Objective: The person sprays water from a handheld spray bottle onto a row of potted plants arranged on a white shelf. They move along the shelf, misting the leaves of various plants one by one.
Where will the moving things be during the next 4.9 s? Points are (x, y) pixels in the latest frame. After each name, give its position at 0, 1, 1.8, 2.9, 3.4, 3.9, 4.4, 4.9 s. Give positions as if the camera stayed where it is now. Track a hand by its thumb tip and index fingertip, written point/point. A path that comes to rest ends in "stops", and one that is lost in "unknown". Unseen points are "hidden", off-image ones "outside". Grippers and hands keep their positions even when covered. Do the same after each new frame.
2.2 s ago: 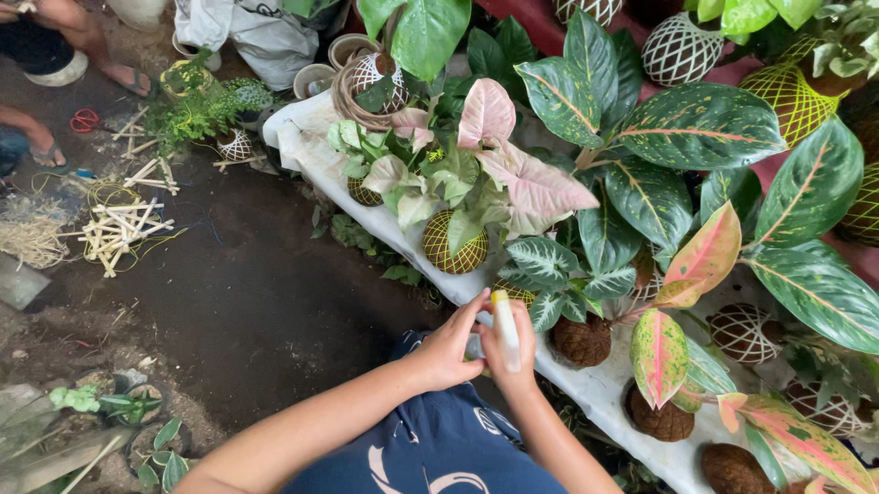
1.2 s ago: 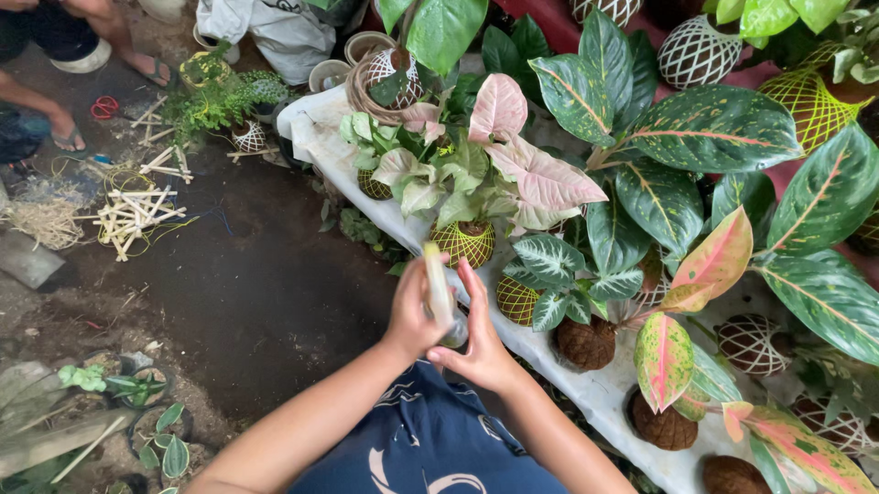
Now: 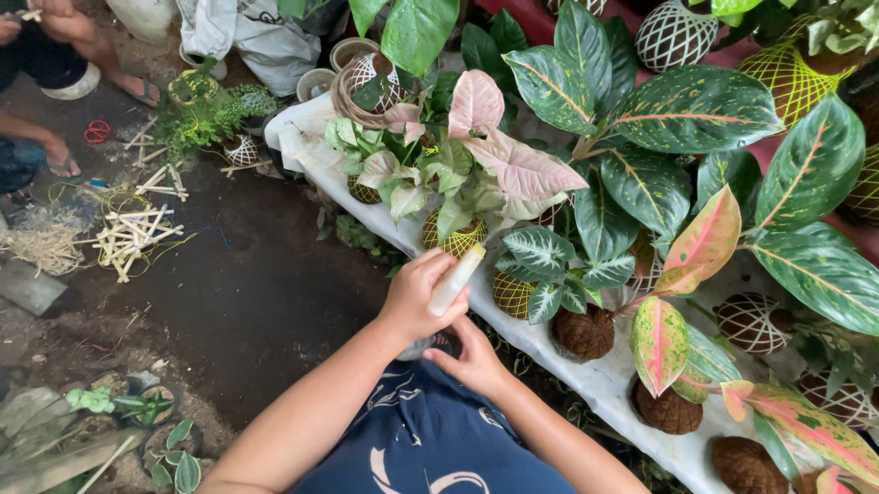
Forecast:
clear spray bottle with white head and yellow nozzle: (439, 302) (439, 304) (366, 312) (293, 288) (296, 292) (284, 265) (279, 164) (272, 151)
left hand: (465, 294)/(454, 274) (465, 296)/(451, 273) (387, 289)/(370, 284) (313, 282)/(302, 267) (312, 295)/(310, 273) (307, 268)/(309, 246) (305, 160)/(300, 133) (296, 125)/(282, 116)
right hand: (426, 355)/(431, 316) (433, 354)/(429, 318) (429, 341)/(421, 320) (318, 330)/(325, 314) (309, 325)/(315, 309) (298, 315)/(311, 294) (317, 267)/(333, 240) (316, 294)/(327, 273)

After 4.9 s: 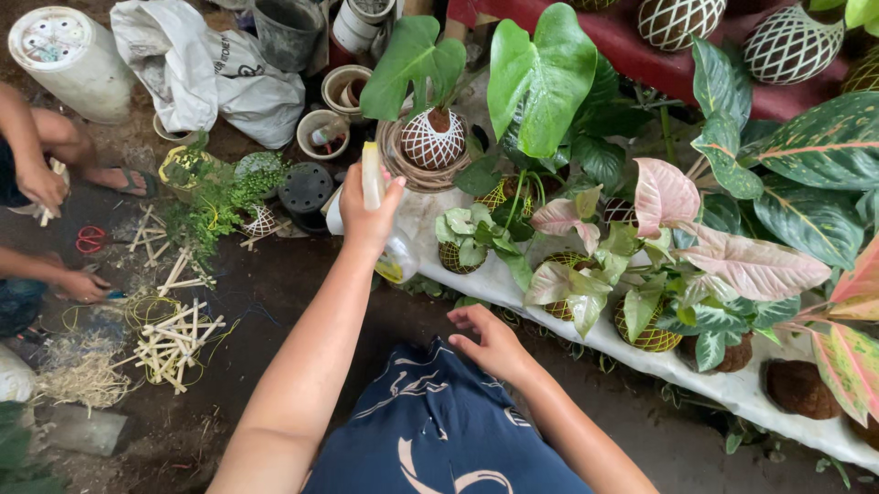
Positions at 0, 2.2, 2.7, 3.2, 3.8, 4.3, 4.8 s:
clear spray bottle with white head and yellow nozzle: (380, 213) hidden hidden outside (541, 315) (751, 336) (764, 310)
right hand: (453, 342)/(453, 317) (453, 288)/(447, 274) (456, 284)/(449, 271) (464, 313)/(459, 298) (516, 330)/(550, 256) (743, 313)/(742, 298) (740, 296)/(748, 275)

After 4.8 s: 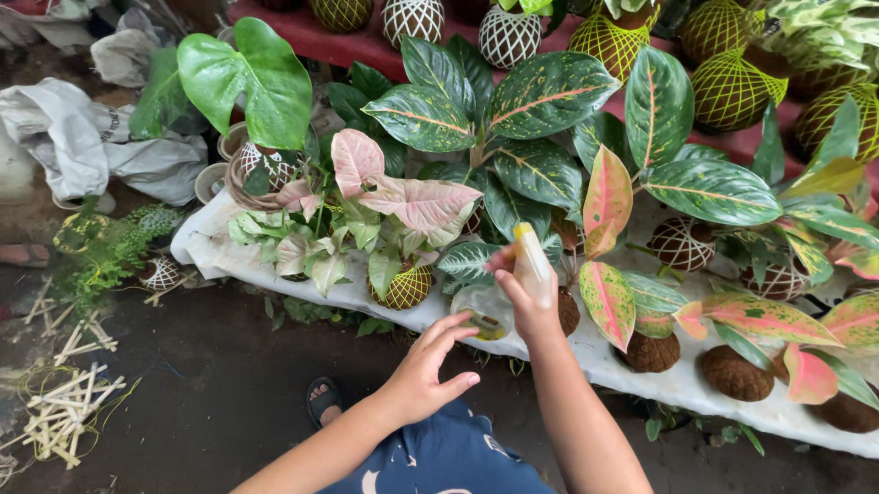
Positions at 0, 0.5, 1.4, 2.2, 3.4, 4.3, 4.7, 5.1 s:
clear spray bottle with white head and yellow nozzle: (519, 285) (520, 283) (507, 350) (475, 349) (478, 382) (480, 367) (476, 388) (470, 377)
left hand: (475, 381)/(475, 332) (480, 371)/(478, 324) (473, 397)/(471, 342) (444, 402)/(447, 342) (446, 435)/(455, 367) (451, 424)/(457, 355) (456, 431)/(462, 384) (453, 422)/(458, 375)
right hand: (497, 275)/(502, 255) (498, 274)/(502, 250) (491, 333)/(498, 318) (452, 336)/(464, 317) (457, 368)/(469, 348) (460, 357)/(465, 340) (457, 376)/(463, 360) (453, 372)/(457, 357)

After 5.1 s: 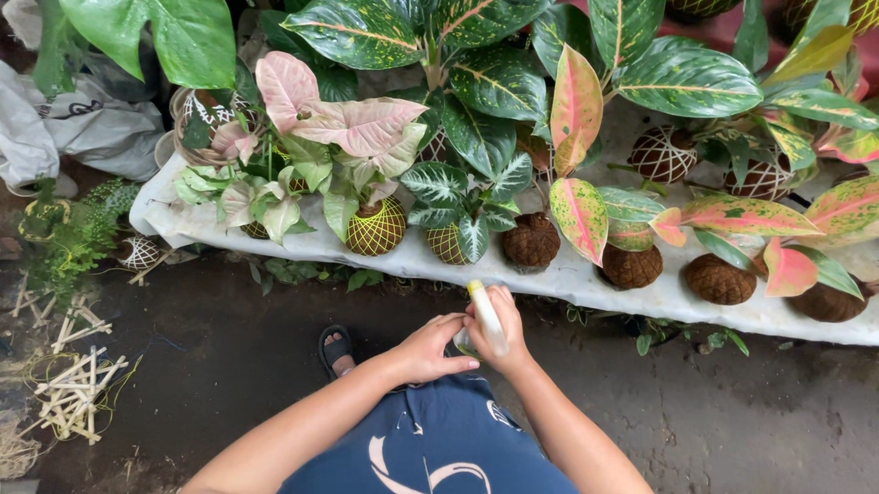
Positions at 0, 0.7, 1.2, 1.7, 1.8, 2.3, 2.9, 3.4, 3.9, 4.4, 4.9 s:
clear spray bottle with white head and yellow nozzle: (486, 322) (496, 321) (493, 327) (495, 323) (494, 320) (492, 313) (458, 326) (406, 328) (422, 310) (501, 314) (488, 307)
left hand: (473, 367)/(473, 322) (475, 373)/(477, 321) (473, 382)/(477, 335) (472, 374)/(476, 327) (472, 373)/(475, 325) (470, 368)/(471, 317) (460, 359)/(465, 325) (436, 334)/(435, 311) (419, 341)/(428, 305) (433, 371)/(457, 318) (433, 359)/(454, 313)
right hand: (469, 320)/(472, 304) (478, 314)/(483, 300) (476, 320)/(485, 306) (476, 317)/(484, 301) (474, 315)/(481, 300) (472, 308)/(478, 293) (445, 331)/(442, 310) (394, 328)/(388, 312) (409, 311)/(407, 292) (487, 297)/(503, 280) (471, 300)/(484, 281)

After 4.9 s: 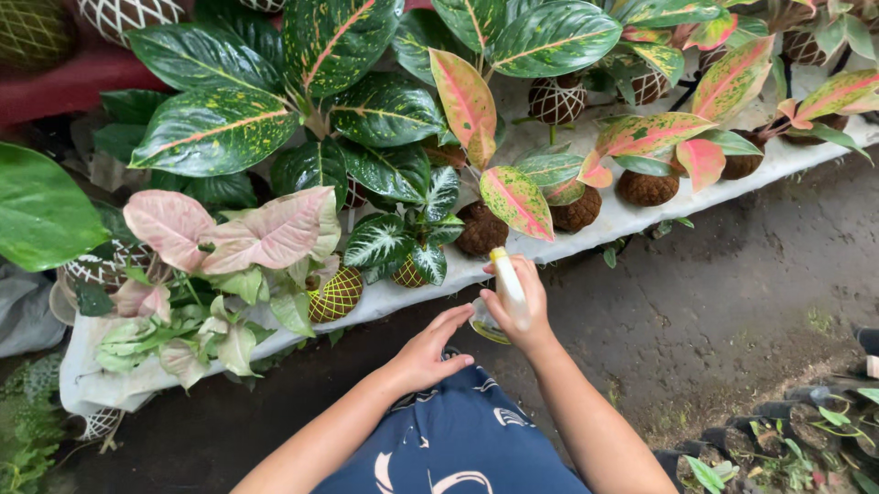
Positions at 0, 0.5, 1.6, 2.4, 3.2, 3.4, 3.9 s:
clear spray bottle with white head and yellow nozzle: (505, 295) (547, 300) (590, 274) (580, 266) (574, 250) (584, 225) (583, 196)
left hand: (469, 362)/(471, 312) (498, 357)/(504, 310) (573, 340)/(556, 293) (573, 312)/(549, 277) (570, 295)/(548, 249) (573, 279)/(550, 230) (581, 291)/(550, 217)
right hand: (486, 294)/(493, 272) (527, 297)/(532, 277) (571, 275)/(573, 256) (567, 275)/(564, 253) (557, 257)/(557, 237) (559, 230)/(563, 207) (557, 207)/(556, 182)

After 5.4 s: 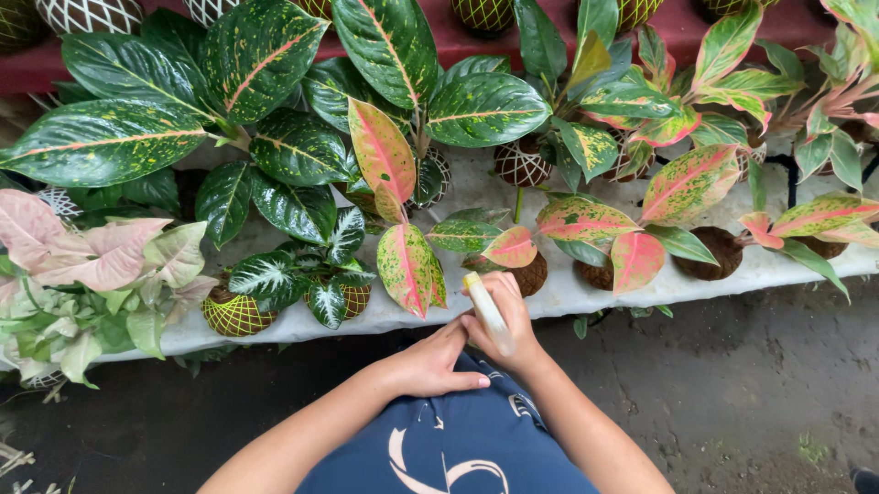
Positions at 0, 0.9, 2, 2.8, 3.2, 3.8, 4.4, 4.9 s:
clear spray bottle with white head and yellow nozzle: (488, 316) (547, 326) (595, 320) (587, 324) (558, 329) (598, 323) (607, 327) (630, 277)
left hand: (485, 385)/(481, 311) (551, 383)/(540, 334) (596, 374)/(577, 327) (590, 372)/(573, 318) (580, 377)/(557, 331) (599, 379)/(584, 328) (602, 377)/(590, 324) (607, 347)/(594, 282)
right hand: (468, 319)/(471, 296) (530, 331)/(532, 315) (575, 322)/(578, 303) (572, 328)/(573, 309) (550, 339)/(546, 320) (578, 322)/(581, 308) (591, 330)/(592, 311) (605, 269)/(607, 242)

